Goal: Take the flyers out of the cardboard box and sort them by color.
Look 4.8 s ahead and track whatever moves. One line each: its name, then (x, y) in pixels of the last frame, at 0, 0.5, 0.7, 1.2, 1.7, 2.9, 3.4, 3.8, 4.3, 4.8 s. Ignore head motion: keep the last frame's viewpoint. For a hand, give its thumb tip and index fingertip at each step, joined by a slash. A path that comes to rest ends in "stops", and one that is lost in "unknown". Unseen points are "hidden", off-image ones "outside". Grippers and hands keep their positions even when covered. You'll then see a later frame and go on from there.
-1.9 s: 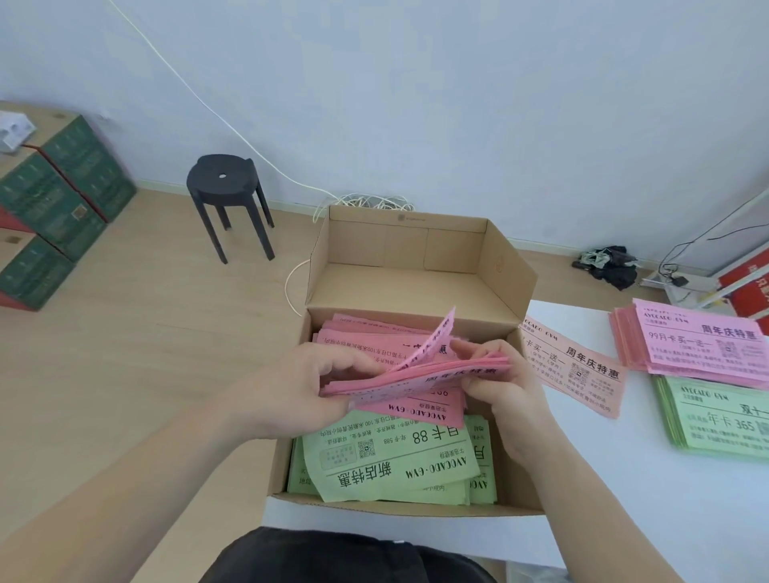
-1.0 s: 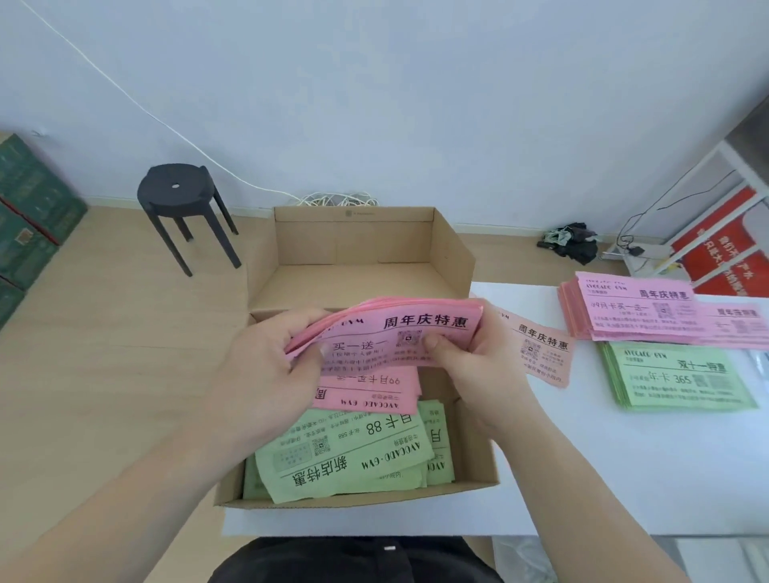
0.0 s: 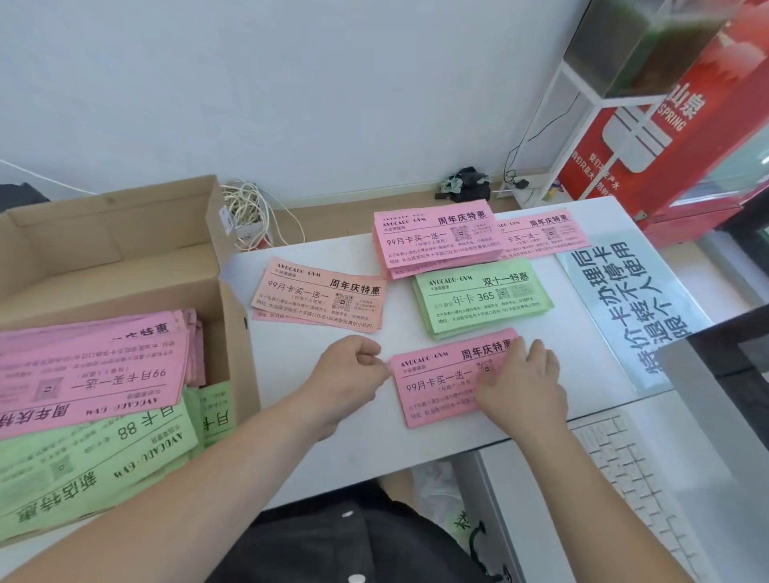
bunch of pink flyers: (84, 379) (84, 379) (84, 379) (79, 366) (24, 313) (31, 373) (57, 362) (60, 362) (54, 364) (19, 373)
left hand: (389, 366)/(380, 352) (84, 413)/(90, 389) (70, 490)/(82, 422) (69, 411)/(82, 355) outside/(8, 334) outside outside/(8, 381) outside outside outside
right hand: (484, 374)/(512, 349) (183, 381)/(166, 380) (123, 428)/(129, 396) (96, 411)/(125, 339) (76, 289)/(118, 274) (97, 358)/(106, 343) (143, 349)/(140, 347) (157, 349)/(129, 323) (155, 339)/(130, 335) (188, 360)/(136, 366)

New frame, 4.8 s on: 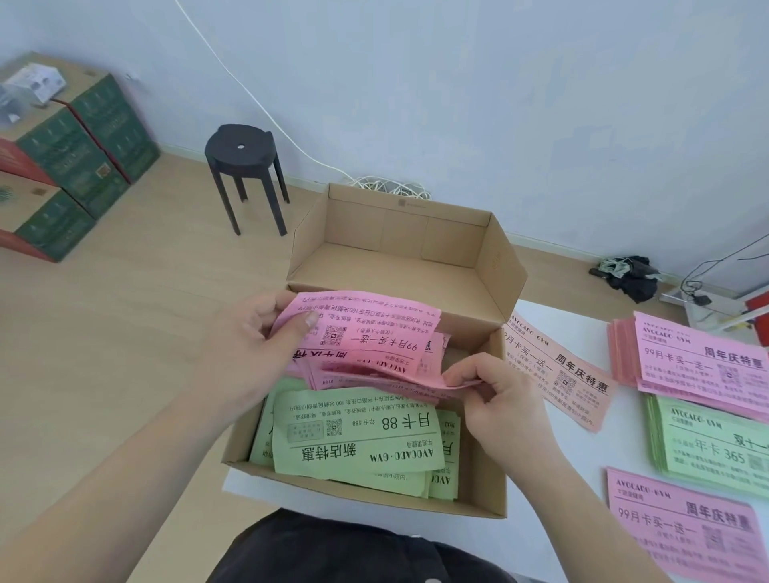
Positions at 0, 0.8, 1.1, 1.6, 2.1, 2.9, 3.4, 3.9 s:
bunch of pink flyers: (384, 361) (397, 364) (395, 366) (384, 359) (390, 358) (401, 355) (533, 336) outside
left hand: (312, 315)/(325, 305) (347, 323)/(361, 322) (335, 337)/(345, 340) (326, 284)/(326, 279) (357, 321)/(368, 314) (423, 329)/(435, 326) (435, 196)/(455, 176) (666, 479)/(669, 474)
right hand: (471, 396)/(447, 389) (470, 372)/(441, 347) (473, 375)/(444, 358) (476, 376)/(446, 328) (439, 371)/(441, 343) (432, 364)/(432, 356) (575, 358)/(562, 344) outside

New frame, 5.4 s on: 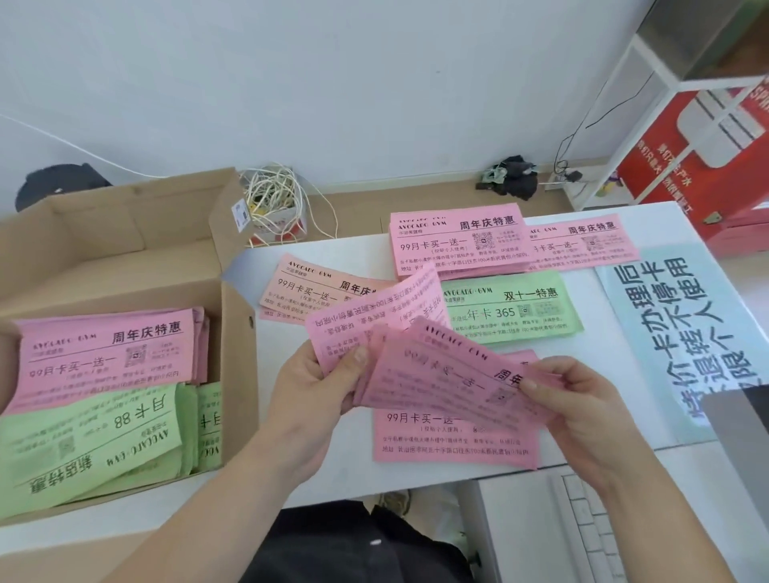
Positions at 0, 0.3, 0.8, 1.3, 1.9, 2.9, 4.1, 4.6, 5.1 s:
bunch of pink flyers: (445, 367) (453, 403) (507, 475) (520, 422) (471, 397) (499, 398) (574, 429) (476, 391) (446, 387)
left hand: (365, 351)/(371, 333) (357, 360)/(371, 331) (473, 360)/(517, 345) (534, 361)/(537, 351) (469, 384)/(451, 394) (450, 387)/(448, 359) (482, 454)/(507, 450) (422, 399)/(420, 385) (391, 381)/(391, 338)
right hand: (517, 385)/(528, 374) (539, 407)/(552, 393) (594, 461)/(600, 452) (578, 422)/(582, 408) (510, 388)/(497, 373) (532, 424)/(527, 392) (600, 439)/(606, 407) (493, 387)/(495, 357) (509, 378)/(508, 374)

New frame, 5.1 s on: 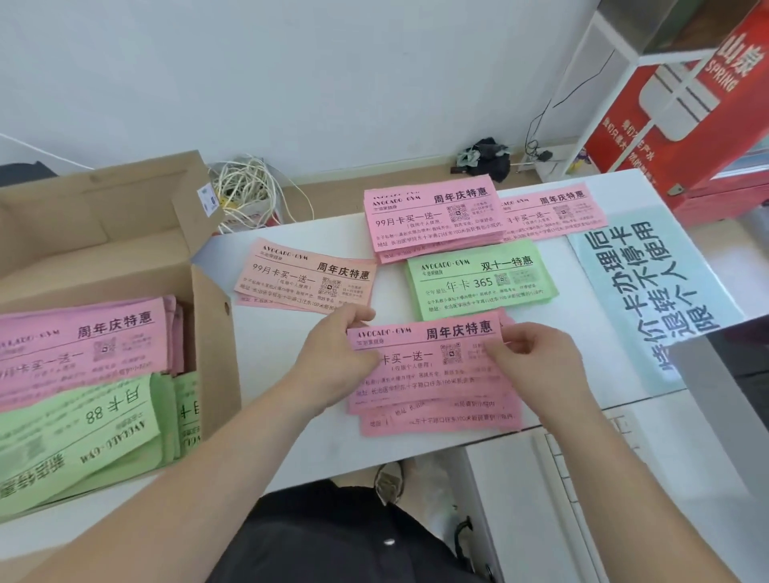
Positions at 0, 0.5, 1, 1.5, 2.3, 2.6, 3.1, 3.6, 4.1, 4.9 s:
bunch of pink flyers: (430, 361) (445, 374) (452, 375) (455, 365) stops
thick bunch of pink flyers: (82, 346) (82, 346) (82, 346) (82, 346) outside outside outside outside outside outside
left hand: (373, 355)/(371, 313) (402, 380)/(363, 331) (423, 424)/(430, 328) (352, 385)/(362, 341) (38, 372)/(23, 348) (13, 394)/(18, 355) (18, 371)/(3, 340) outside outside (34, 373)/(39, 327)
right hand: (489, 343)/(489, 339) (471, 357)/(518, 317) (457, 413)/(471, 314) (350, 345)/(351, 322) (116, 340)/(136, 320) (108, 356)/(155, 297) (112, 354)/(127, 320) (125, 344)/(105, 325) (121, 341)/(139, 276) (110, 336)/(77, 275)

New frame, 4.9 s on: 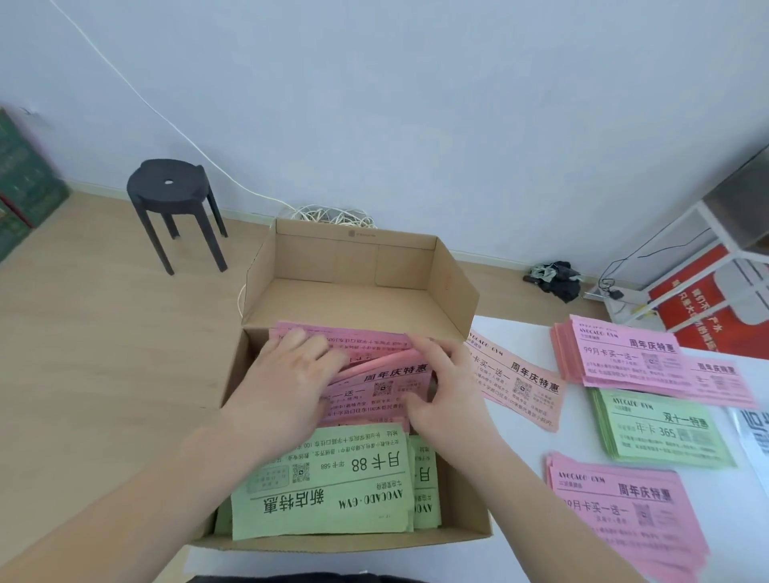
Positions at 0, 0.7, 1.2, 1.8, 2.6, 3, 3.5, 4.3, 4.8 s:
thick bunch of pink flyers: (367, 382) (359, 394) (358, 392) (357, 399) (393, 387) (398, 390) (393, 399) (349, 431) (332, 475)
left hand: (322, 402)/(345, 364) (319, 389)/(313, 399) (301, 358)/(307, 379) (325, 373)/(322, 350) (331, 371)/(357, 386) (334, 384)/(338, 371) (312, 360)/(329, 339) (353, 387)/(367, 388) (372, 435)/(370, 435)
right hand: (408, 394)/(403, 335) (399, 408)/(400, 372) (405, 414)/(392, 367) (404, 404)/(398, 354) (406, 389)/(405, 354) (407, 399)/(409, 363) (443, 409)/(441, 377) (389, 381)/(349, 372) (356, 430)/(307, 353)

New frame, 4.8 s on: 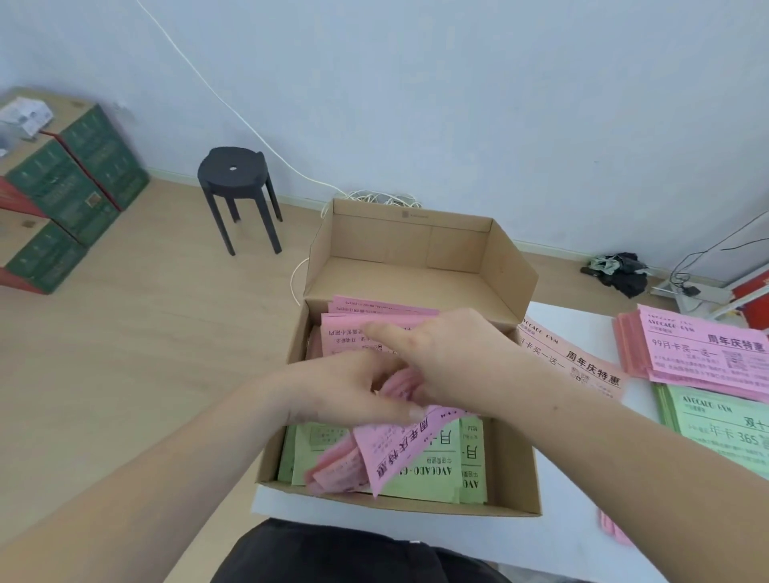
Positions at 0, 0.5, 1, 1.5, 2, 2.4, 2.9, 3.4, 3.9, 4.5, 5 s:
thick bunch of pink flyers: (384, 439) (422, 336) (384, 402) (404, 386) (410, 381) (412, 357) (427, 335) (593, 343) (755, 403) (726, 509) (726, 526)
left hand: (426, 402)/(423, 404) (411, 354)/(427, 320) (369, 403)/(380, 336) (337, 389)/(356, 362) (372, 390)/(372, 358) (369, 369)/(361, 334) (354, 334)/(382, 307) (529, 342)/(527, 327) (680, 360)/(692, 334) (658, 473)/(670, 453) (672, 574)/(693, 468)
right hand: (408, 399)/(364, 324) (422, 367)/(415, 345) (421, 389)/(402, 375) (470, 390)/(466, 384) (446, 391)/(459, 379) (459, 362)/(465, 337) (475, 348)/(490, 307) (678, 351)/(668, 340) outside outside outside

